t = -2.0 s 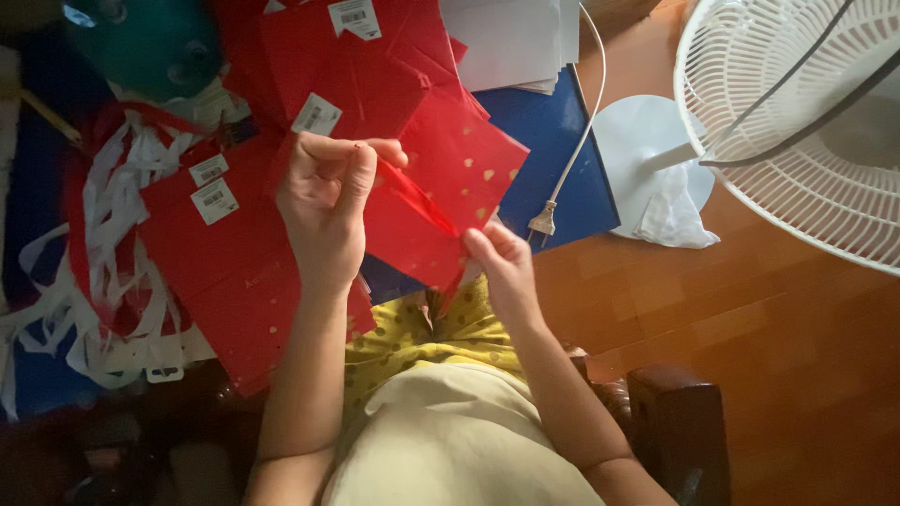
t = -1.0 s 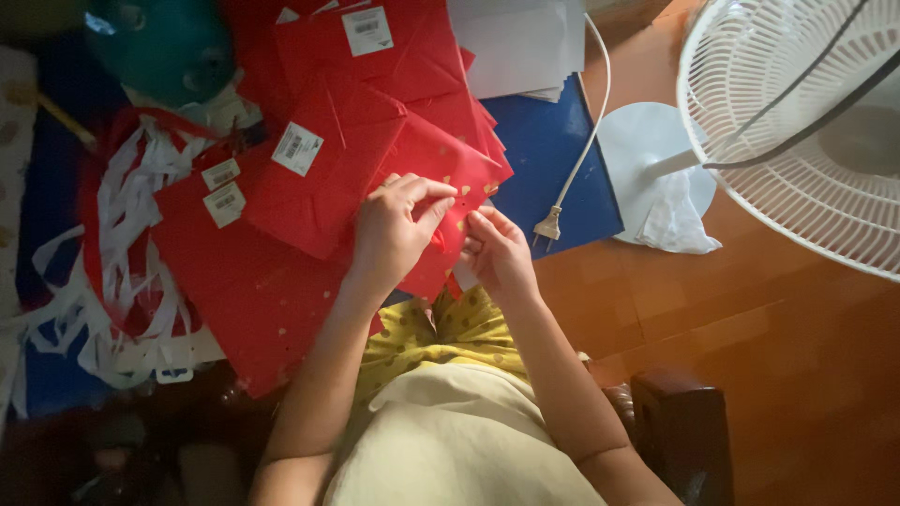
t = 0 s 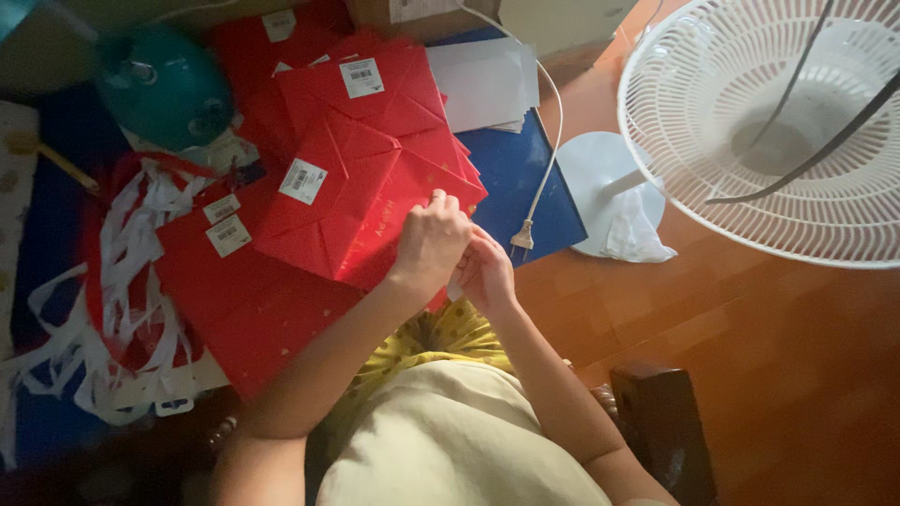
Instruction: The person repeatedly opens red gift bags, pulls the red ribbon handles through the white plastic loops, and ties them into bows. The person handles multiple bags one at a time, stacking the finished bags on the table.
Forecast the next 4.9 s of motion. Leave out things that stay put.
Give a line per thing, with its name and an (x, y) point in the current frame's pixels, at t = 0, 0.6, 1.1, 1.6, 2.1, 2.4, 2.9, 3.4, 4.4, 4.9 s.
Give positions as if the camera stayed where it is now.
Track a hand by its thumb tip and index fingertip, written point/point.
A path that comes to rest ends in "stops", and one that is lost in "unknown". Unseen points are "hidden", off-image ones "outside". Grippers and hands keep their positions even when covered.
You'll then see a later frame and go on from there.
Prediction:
red gift bag with gold hearts: (368, 201) (377, 220) (378, 224) (373, 241) (368, 240) (365, 241) (356, 240) (358, 239) (361, 235) (362, 227)
red ribbon handle: hidden hidden (432, 231) (420, 246) (425, 252) (429, 254) (412, 254) (420, 246) (470, 236) (414, 262)
left hand: (452, 229)/(449, 226) (458, 222)/(456, 219) (425, 204)/(430, 182) (398, 215)/(409, 197) (414, 247)/(408, 208) (421, 261)/(416, 222) (404, 259)/(402, 218) (394, 240)/(407, 228) (432, 290)/(411, 247) (399, 279)/(394, 280)
right hand: (469, 231)/(455, 218) (470, 226)/(464, 222) (472, 227)/(471, 232) (483, 240)/(479, 243) (477, 243)/(471, 244) (475, 246)/(469, 246) (467, 255)/(461, 255) (470, 247)/(464, 247) (523, 240)/(519, 236) (424, 320)/(413, 317)

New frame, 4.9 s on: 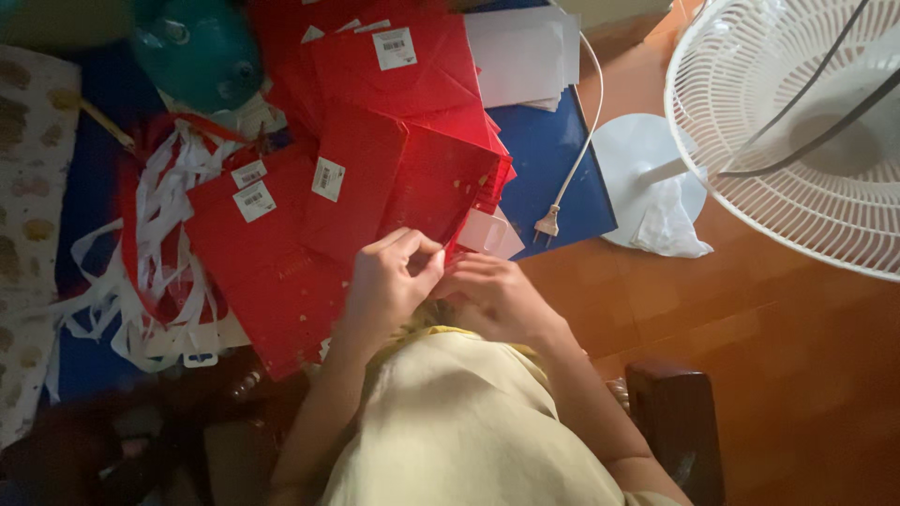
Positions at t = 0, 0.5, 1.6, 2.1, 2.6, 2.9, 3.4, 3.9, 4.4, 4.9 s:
red gift bag with gold hearts: (401, 194) (385, 175) (383, 141) (383, 141) (383, 141) (383, 141) (383, 141) (383, 141) (387, 149) (387, 150)
red ribbon handle: (456, 236) (410, 215) hidden hidden hidden hidden hidden hidden hidden hidden
red ribbon handle: hidden hidden hidden hidden hidden (379, 163) (449, 232) (486, 242) (524, 304) (458, 285)
left hand: (437, 254)/(432, 254) (375, 234)/(370, 235) (417, 193)/(415, 175) (442, 206)/(429, 167) (272, 109)/(281, 114) (348, 159)/(352, 160) (446, 238)/(445, 233) (469, 259)/(468, 249) (480, 210)/(456, 173) (456, 206)/(439, 177)
right hand: (462, 300)/(450, 296) (442, 254)/(430, 242) (505, 201)/(525, 152) (474, 211)/(480, 171) (455, 234)/(444, 208) (448, 237)/(440, 217) (466, 225)/(455, 206) (546, 215)/(530, 208) (599, 199)/(587, 185) (491, 202)/(490, 196)

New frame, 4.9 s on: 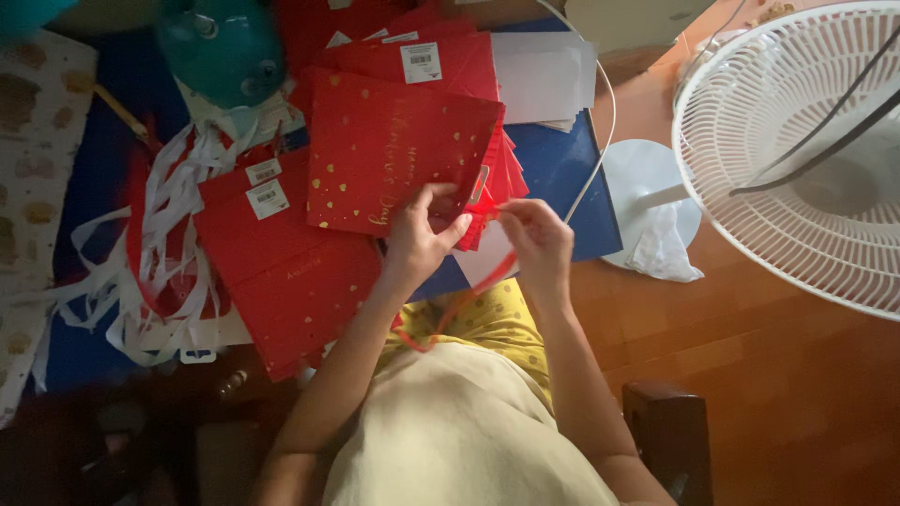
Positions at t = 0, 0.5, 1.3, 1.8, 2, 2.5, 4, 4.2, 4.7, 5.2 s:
red gift bag with gold hearts: (404, 155) (406, 154) (408, 160) (410, 163) (410, 163) (401, 169) (393, 176) (390, 175) (386, 181) (394, 191)
red ribbon handle: (464, 298) (472, 226) (457, 208) (423, 191) (422, 189) (421, 192) (480, 196) (479, 215) (476, 186) (444, 183)
left hand: (467, 216)/(452, 186) (469, 228)/(450, 191) (451, 203)/(448, 201) (363, 170)/(357, 172) (362, 167)/(355, 170) (361, 155)/(357, 162) (458, 177)/(454, 165) (453, 171)/(446, 158) (457, 176)/(448, 159) (421, 160)/(432, 158)
right hand: (504, 215)/(503, 209) (479, 212)/(480, 209) (477, 211)/(480, 197) (485, 209)/(507, 179) (491, 211)/(509, 185) (465, 220)/(466, 217) (489, 196)/(480, 175) (490, 193)/(475, 175) (473, 184)/(468, 168) (489, 182)/(482, 172)

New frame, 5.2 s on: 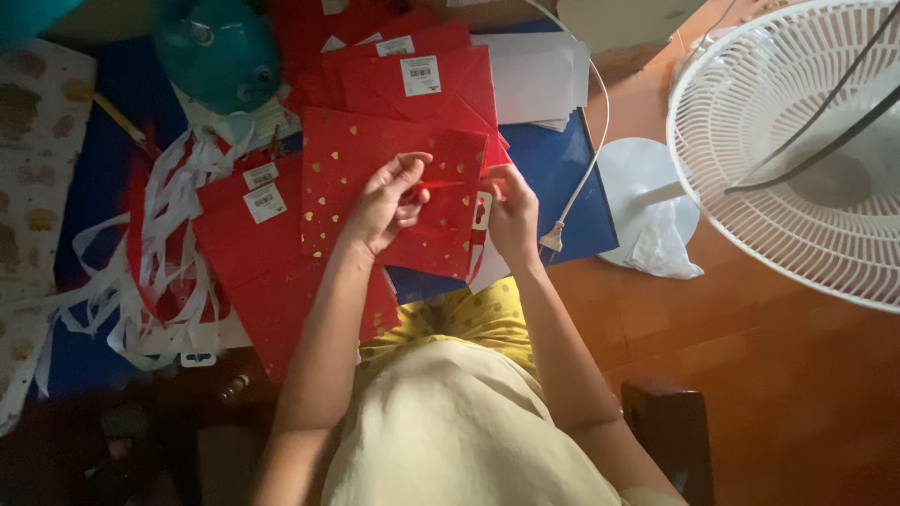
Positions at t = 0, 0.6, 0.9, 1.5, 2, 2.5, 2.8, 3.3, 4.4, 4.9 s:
red gift bag with gold hearts: (392, 194) (390, 189) (390, 187) (383, 183) (383, 163) (384, 163) (400, 167) (400, 187) (426, 182) (434, 169)
red ribbon handle: (442, 186) (517, 177) (518, 183) (472, 251) (384, 237) (384, 237) (384, 237) (384, 237) (384, 237) hidden
left hand: (419, 163)/(430, 161) (454, 189)/(447, 176) (484, 235)/(454, 162) (446, 220)/(442, 182) (415, 226)/(428, 190) (413, 218)/(425, 181) (407, 230)/(421, 193) (359, 204)/(368, 166) (382, 216)/(393, 175) (453, 254)/(466, 217)
right hand: (487, 184)/(480, 174) (568, 174)/(566, 173) (571, 176)/(567, 176) (481, 232)/(465, 223) (446, 194)/(423, 188) (449, 247)/(462, 168) (422, 241)/(418, 219) (420, 309)/(410, 294) (448, 229)/(484, 179) (500, 244)/(494, 183)

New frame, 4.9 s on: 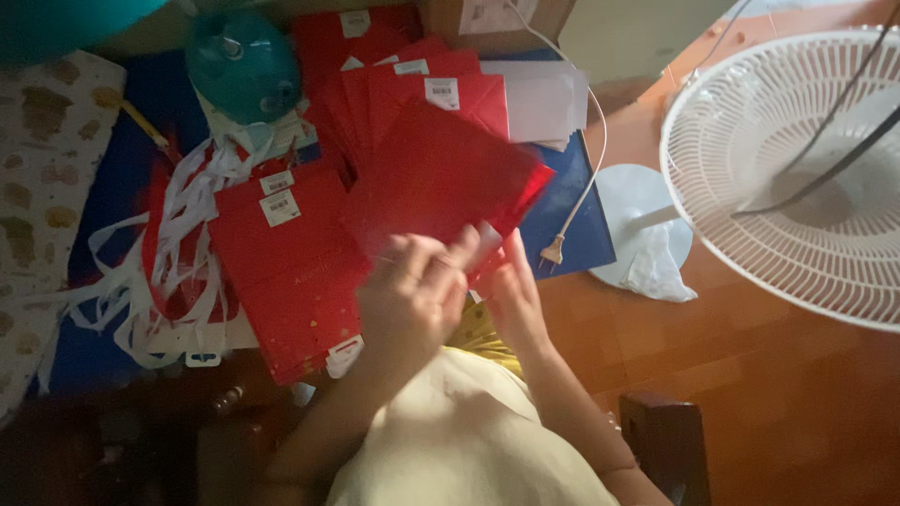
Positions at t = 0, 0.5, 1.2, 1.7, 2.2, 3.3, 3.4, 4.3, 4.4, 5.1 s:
red gift bag with gold hearts: (443, 190) (501, 117) (454, 153) (422, 149) (423, 139) (435, 114) stops
red gift bag with gold hearts: (301, 277) (301, 277) (301, 277) (301, 277) (301, 277) (319, 256) (320, 255) (269, 210) (303, 191) (448, 171)
left hand: (458, 271)/(471, 236) (482, 291)/(482, 263) (425, 189)/(366, 144) (457, 228)/(412, 166) (458, 237)/(433, 171) (369, 319)/(341, 282) (369, 317)/(342, 282) (307, 284)/(313, 252) (337, 274)/(345, 234) (466, 248)/(476, 216)
right hand: (502, 263)/(497, 206) (514, 256)/(508, 223) (504, 174)/(542, 136) (462, 184)/(486, 130) (449, 203)/(449, 157) (384, 317)/(359, 278) (384, 315)/(359, 275) (367, 248)/(332, 218) (402, 238)/(367, 207) (445, 167)/(445, 153)

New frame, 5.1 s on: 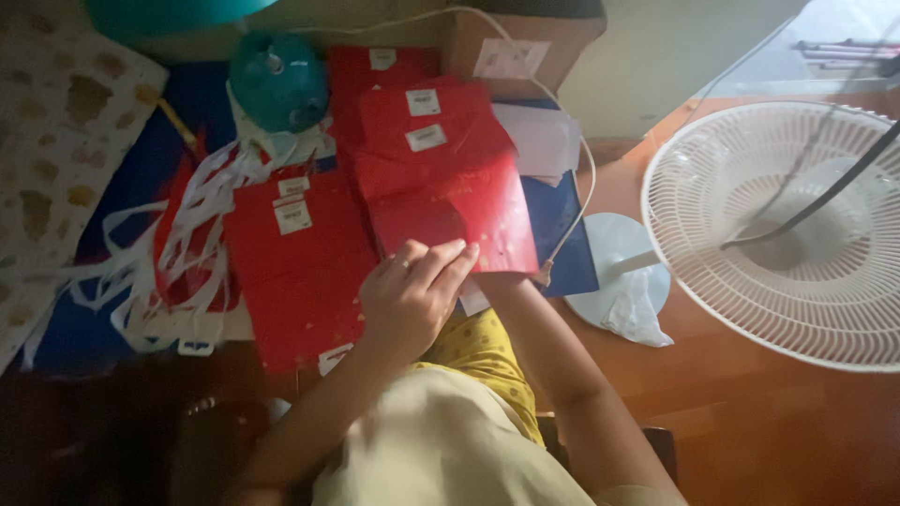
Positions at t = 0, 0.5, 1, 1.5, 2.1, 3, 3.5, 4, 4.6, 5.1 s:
red gift bag with gold hearts: (447, 204) (408, 183) (416, 198) (418, 197) (427, 192) (487, 193) (485, 182) (488, 189) (472, 170) (492, 150)
white cardboard insert: (541, 141) (541, 141) (541, 141) (533, 153) (571, 176) hidden hidden hidden hidden (456, 166)
left hand: (458, 271)/(470, 243) (389, 226)/(400, 197) (395, 213)/(407, 186) (414, 201)/(414, 178) (422, 173)/(421, 151) (487, 153)/(492, 134) (463, 126)/(461, 110) (453, 139)/(461, 123) (414, 103)/(425, 83) (370, 145)/(363, 109)
right hand: (443, 203)/(444, 191) (402, 268)/(399, 255) (540, 144)/(538, 134) (524, 179)/(535, 137) (617, 231)/(621, 222) (462, 178)/(450, 161) (451, 156)/(443, 141) (437, 180)/(432, 167) (437, 217)/(432, 201) (610, 100)/(576, 72)

